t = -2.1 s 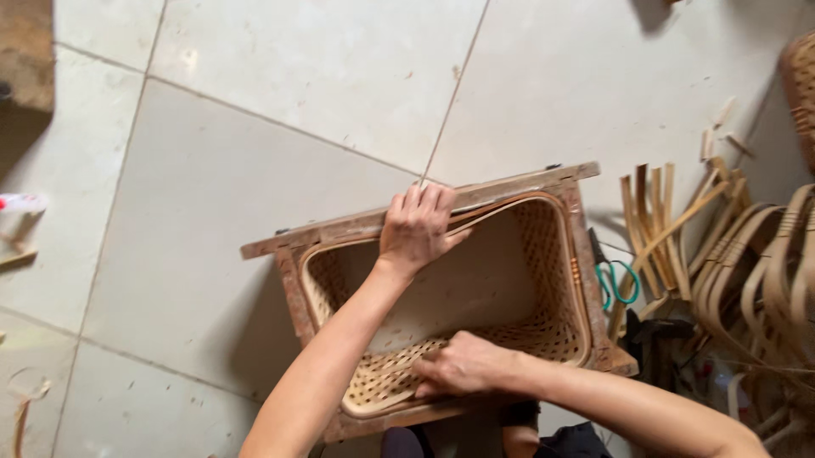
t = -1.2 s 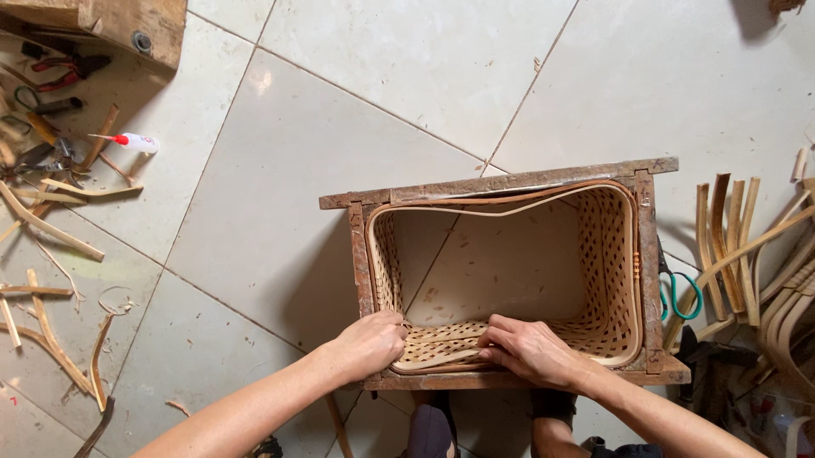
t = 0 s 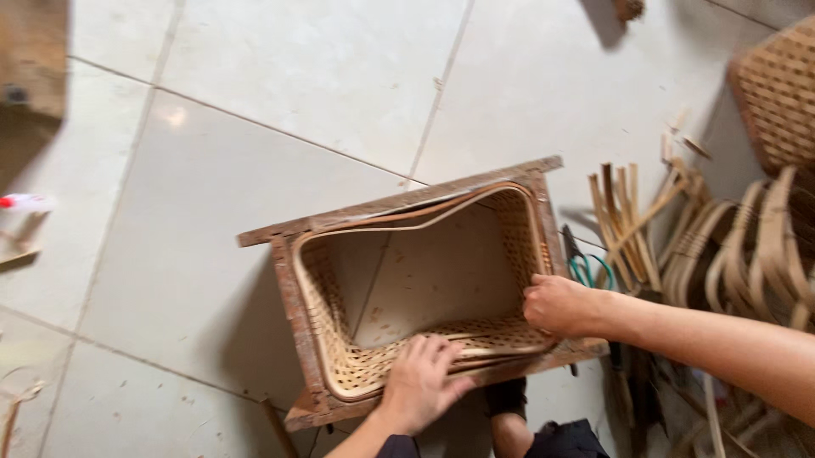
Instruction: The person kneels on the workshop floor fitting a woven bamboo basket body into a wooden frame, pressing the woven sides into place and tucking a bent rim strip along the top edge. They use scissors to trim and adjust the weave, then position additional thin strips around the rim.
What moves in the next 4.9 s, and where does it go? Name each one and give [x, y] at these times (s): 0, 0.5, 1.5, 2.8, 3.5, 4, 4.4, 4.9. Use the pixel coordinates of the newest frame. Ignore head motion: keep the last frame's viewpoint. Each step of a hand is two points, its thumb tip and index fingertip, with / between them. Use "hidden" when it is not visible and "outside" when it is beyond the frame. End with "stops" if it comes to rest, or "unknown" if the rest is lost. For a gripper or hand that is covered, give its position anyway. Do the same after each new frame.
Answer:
wooden frame with woven basket body: [420, 293] [428, 289] [343, 203] [394, 312] stops
bent bamboo rim hoop: [423, 290] [429, 284] [343, 200] [396, 314] stops
curved bamboo brace strip: hidden hidden [607, 339] [415, 366] [414, 364] [403, 289] [400, 286] [439, 297]
left hand: [463, 382]/[454, 348] [435, 375]/[451, 335] [412, 323]/[414, 297] [506, 323]/[491, 290] [510, 323]/[512, 316] [491, 303]/[485, 299] [489, 304]/[482, 291] [478, 294]/[472, 301]
right hand: [548, 333]/[548, 323] [425, 297]/[415, 284] [560, 284]/[571, 279] [363, 212]/[387, 211] [382, 205]/[403, 204] [394, 225]/[388, 199] [394, 224]/[387, 207] [506, 203]/[501, 181]

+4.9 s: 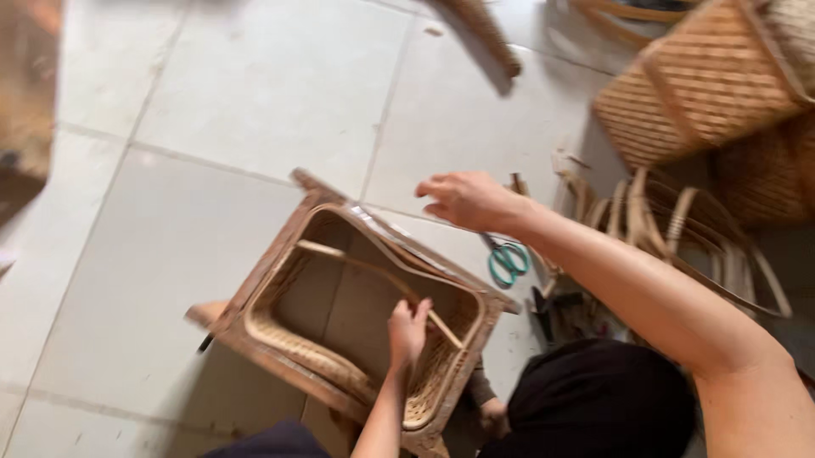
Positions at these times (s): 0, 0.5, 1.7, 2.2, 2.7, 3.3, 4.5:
wooden frame with woven basket body: [359, 312] [359, 312] [359, 312] [359, 312] [349, 287] [332, 260] [350, 295]
bent bamboo rim hoop: [363, 314] [363, 314] [363, 314] [363, 314] [353, 284] [335, 257] [354, 290]
curved bamboo brace strip: [386, 276] [393, 232] stops
flat bamboo brace strip: hidden hidden [396, 337] [366, 271] [547, 345] [617, 374] [617, 374]
bunch of short bamboo strips: [528, 229] [515, 231] [498, 207] stops
long knife with dark blade: hidden [550, 327] [550, 327] [550, 327] [550, 327] [549, 326] [505, 358]
left hand: [429, 300]/[425, 308] [407, 398]/[404, 382] [435, 340]/[435, 316] [465, 367]/[437, 326] [449, 348]/[439, 309] [338, 351]/[360, 306] [464, 273]/[440, 271]
right hand: [433, 212]/[428, 197] [530, 283]/[535, 288] [369, 271]/[372, 272] [344, 210]/[355, 202] [531, 323]/[536, 321] [515, 318]/[531, 311] [469, 308]/[477, 307]

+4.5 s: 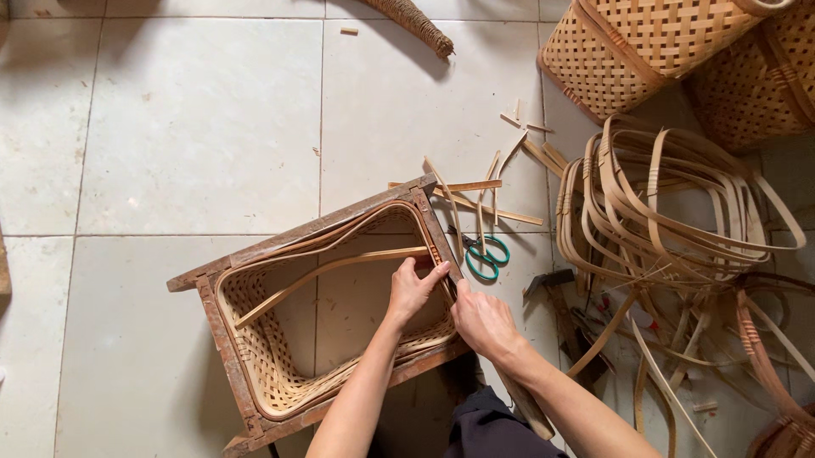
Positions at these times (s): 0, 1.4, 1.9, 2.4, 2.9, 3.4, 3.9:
wooden frame with woven basket body: [334, 318] [336, 311] [298, 296] [296, 306] [338, 334] [346, 322] [352, 335]
bent bamboo rim hoop: [335, 313] [336, 309] [299, 296] [294, 304] [339, 331] [347, 318] [349, 329]
flat bamboo brace strip: [602, 336] [602, 336] [602, 336] [618, 304] [704, 296] [276, 447] [382, 278]
long knife with dark blade: [494, 356] [546, 335] [506, 335] stops
left hand: [447, 265]/[426, 267] [453, 323]/[437, 320] [405, 358]/[408, 328] [378, 376]/[383, 369] [461, 385]/[433, 364] [456, 370]/[444, 352] [300, 298]/[272, 291]
right hand: [459, 301]/[468, 298] [492, 285]/[499, 288] [514, 304]/[516, 297] [606, 286]/[631, 263] [749, 155]/[709, 126] [315, 301]/[322, 275] [334, 273]/[331, 262]

